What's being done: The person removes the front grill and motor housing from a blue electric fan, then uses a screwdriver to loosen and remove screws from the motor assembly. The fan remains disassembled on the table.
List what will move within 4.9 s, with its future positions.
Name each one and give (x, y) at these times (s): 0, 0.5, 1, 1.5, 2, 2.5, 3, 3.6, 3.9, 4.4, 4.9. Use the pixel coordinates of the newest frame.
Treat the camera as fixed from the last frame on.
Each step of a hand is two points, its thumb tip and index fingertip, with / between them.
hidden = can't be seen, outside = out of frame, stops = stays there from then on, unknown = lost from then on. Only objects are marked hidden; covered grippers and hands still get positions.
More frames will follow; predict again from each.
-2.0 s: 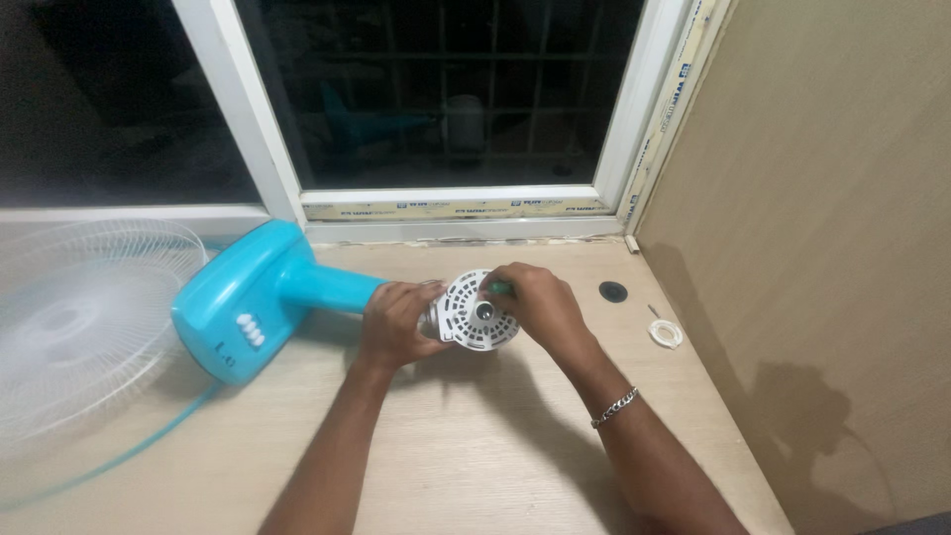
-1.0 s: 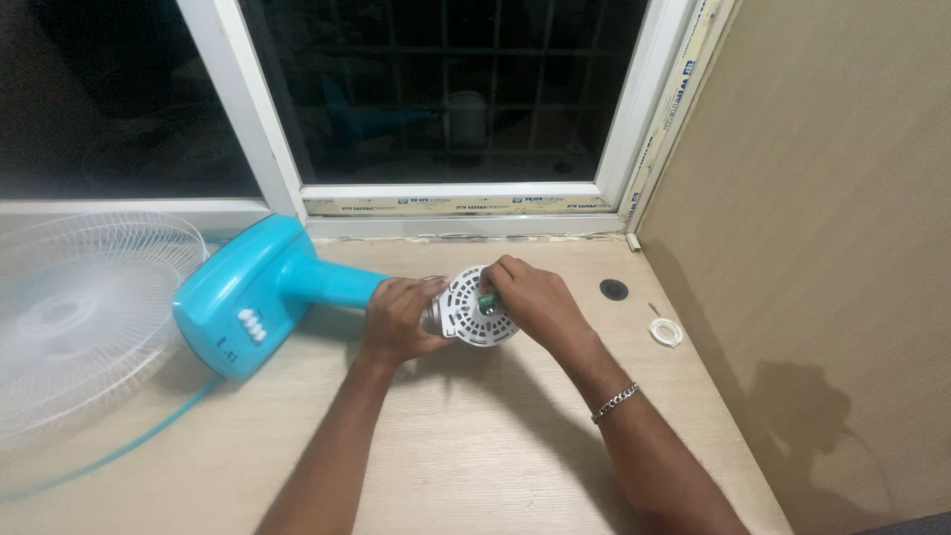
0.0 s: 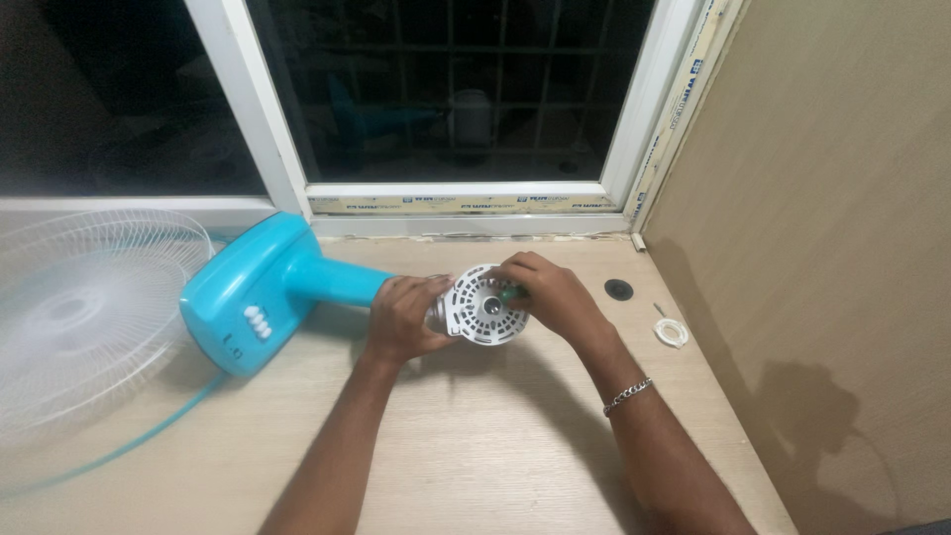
green-handled screwdriver: (510, 294) (500, 296) (496, 296) (515, 280) (585, 287) (617, 313) (621, 298) (568, 246) (551, 249) (557, 276) (555, 282)
right hand: (503, 304)/(494, 282) (502, 303)/(489, 285) (503, 302)/(495, 283) (511, 277)/(508, 263) (563, 281)/(561, 272) (605, 318)/(611, 316) (617, 304)/(613, 292) (555, 258)/(556, 248) (540, 254)/(539, 244) (540, 279)/(555, 272) (534, 287)/(550, 278)

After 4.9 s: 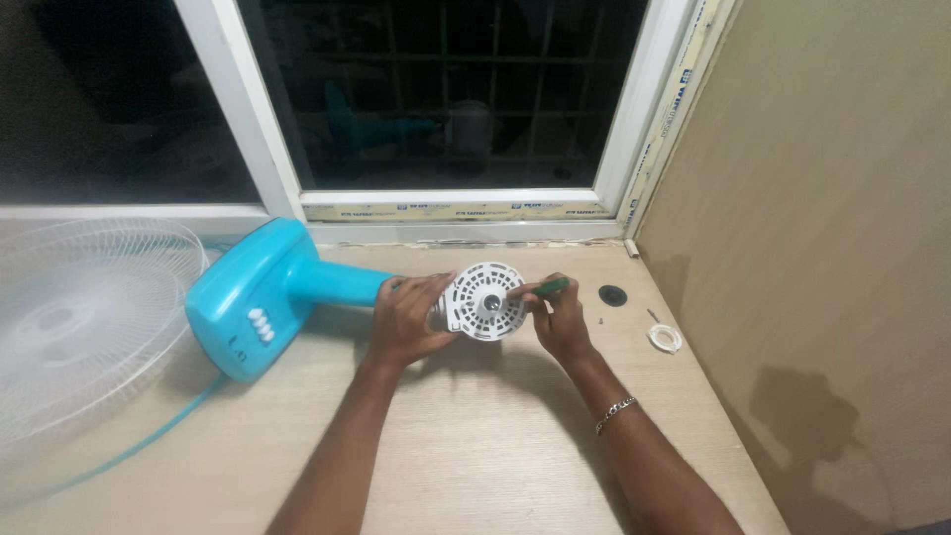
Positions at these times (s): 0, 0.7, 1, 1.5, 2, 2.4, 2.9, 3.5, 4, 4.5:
green-handled screwdriver: (547, 288) (538, 292) (529, 292) (515, 279) stops
right hand: (527, 293)/(542, 284) (518, 297)/(538, 274) (511, 300)/(533, 275) (500, 284)/(504, 264) (503, 288)/(508, 278) (503, 296)/(510, 286) (505, 296)/(515, 284) (506, 302)/(516, 291) (516, 290)/(518, 274) (506, 302)/(507, 283)

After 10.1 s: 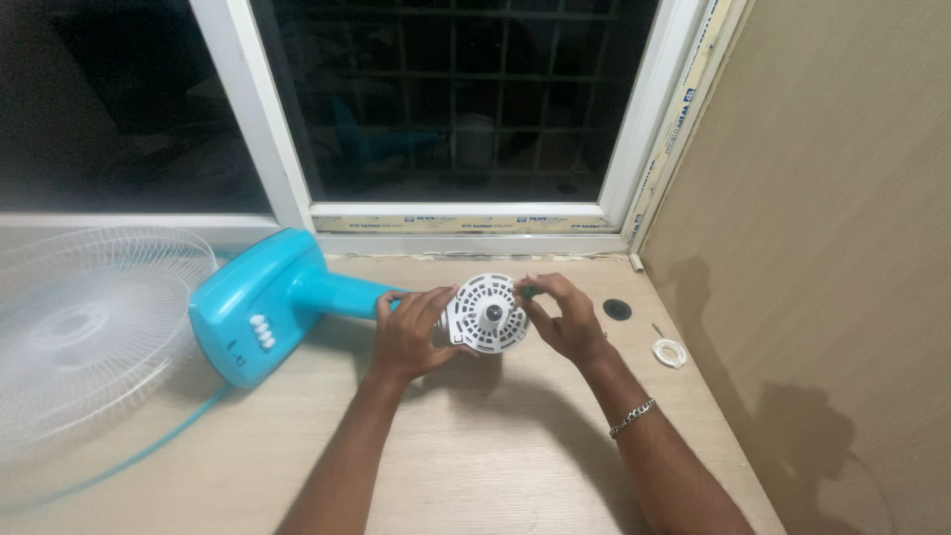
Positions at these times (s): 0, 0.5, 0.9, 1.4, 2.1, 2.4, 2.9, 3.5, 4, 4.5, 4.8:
right hand: (515, 305)/(521, 282) (529, 287)/(538, 266) (543, 286)/(538, 256) (530, 293)/(534, 271) (515, 305)/(523, 284) (505, 318)/(514, 300) (507, 315)/(511, 304) (522, 305)/(517, 289) (518, 311)/(518, 299) (509, 315)/(519, 279) (520, 295)/(521, 288)

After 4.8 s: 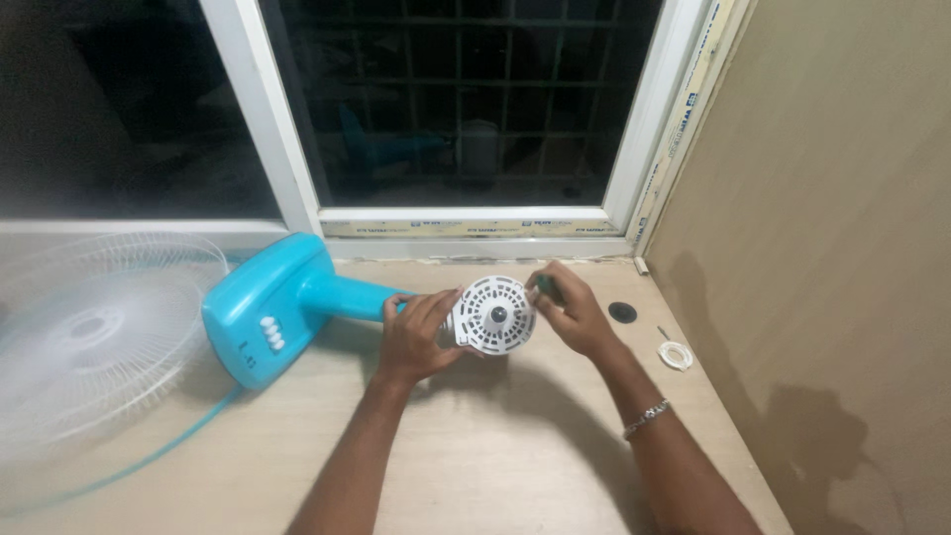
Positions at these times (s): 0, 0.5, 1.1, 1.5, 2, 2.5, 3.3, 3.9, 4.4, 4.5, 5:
green-handled screwdriver: (544, 285) (521, 304) (515, 308) (515, 311) (550, 291) (630, 323) (621, 330) (628, 289) (539, 275) (537, 278) (502, 307)
right hand: (526, 300)/(527, 293) (515, 320)/(520, 305) (519, 317)/(521, 305) (519, 317)/(523, 304) (543, 302)/(547, 292) (620, 330)/(627, 321) (618, 338)/(621, 334) (625, 275)/(615, 289) (532, 280)/(526, 263) (528, 288)/(522, 262) (492, 323)/(486, 302)

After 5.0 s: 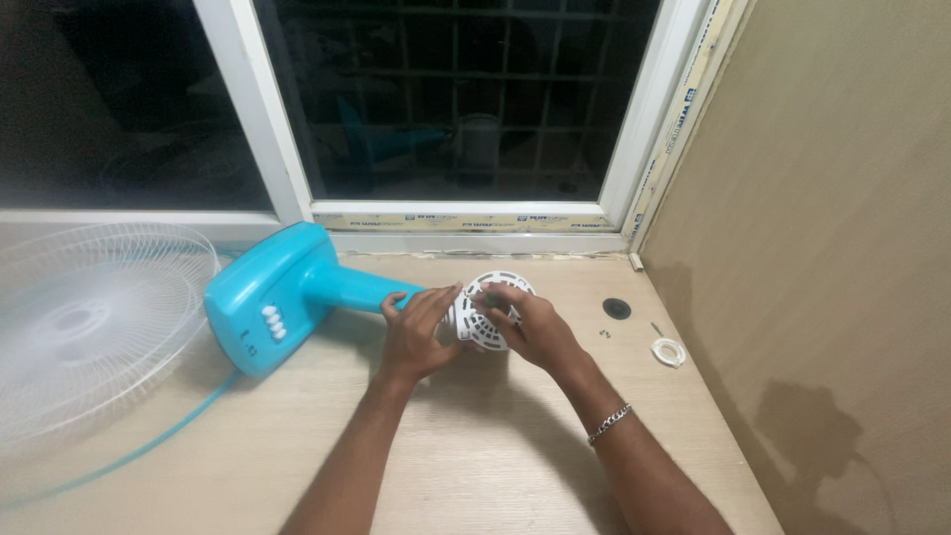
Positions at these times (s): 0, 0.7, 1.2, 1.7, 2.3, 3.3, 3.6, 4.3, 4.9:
right hand: (486, 317)/(480, 296) (488, 308)/(507, 284) (489, 307)/(504, 282) (491, 310)/(505, 285) (474, 318)/(483, 297) (476, 334)/(469, 319) (474, 327)/(468, 315) (478, 332)/(476, 316) (474, 332)/(468, 319)

